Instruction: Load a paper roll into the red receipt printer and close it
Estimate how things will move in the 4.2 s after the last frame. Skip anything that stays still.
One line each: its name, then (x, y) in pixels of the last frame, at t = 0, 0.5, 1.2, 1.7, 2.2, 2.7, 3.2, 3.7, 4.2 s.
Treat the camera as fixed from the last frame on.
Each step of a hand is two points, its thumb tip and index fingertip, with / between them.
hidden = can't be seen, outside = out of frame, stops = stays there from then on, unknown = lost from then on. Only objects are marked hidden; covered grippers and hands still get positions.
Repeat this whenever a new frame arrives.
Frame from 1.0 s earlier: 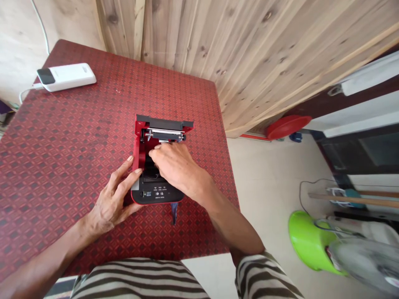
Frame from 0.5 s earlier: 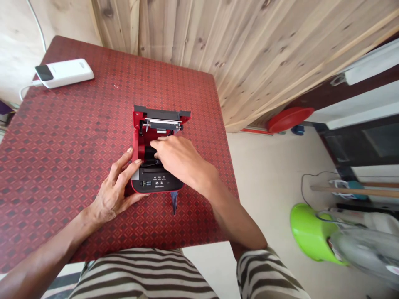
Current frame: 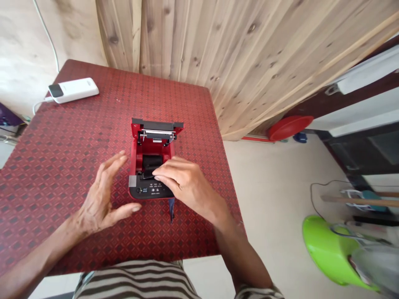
thin black-wrapped paper roll: (152, 162) (152, 168) (152, 168) (152, 168) (152, 168) (152, 168) (152, 168) (148, 160) (165, 157)
left hand: (140, 199)/(126, 155) (153, 204)/(148, 142) (150, 194)/(153, 168) (144, 198)/(140, 176) (139, 195)/(134, 179) (139, 193)/(134, 179) (139, 196)/(132, 180) (144, 197)/(139, 171) (144, 196)/(139, 170)
right hand: (156, 176)/(151, 178) (164, 186)/(155, 183) (186, 151)/(180, 154) (181, 152)/(176, 154) (180, 153)/(175, 155) (180, 153)/(175, 155) (182, 153)/(178, 153) (152, 155)/(148, 156) (167, 161)/(163, 151)

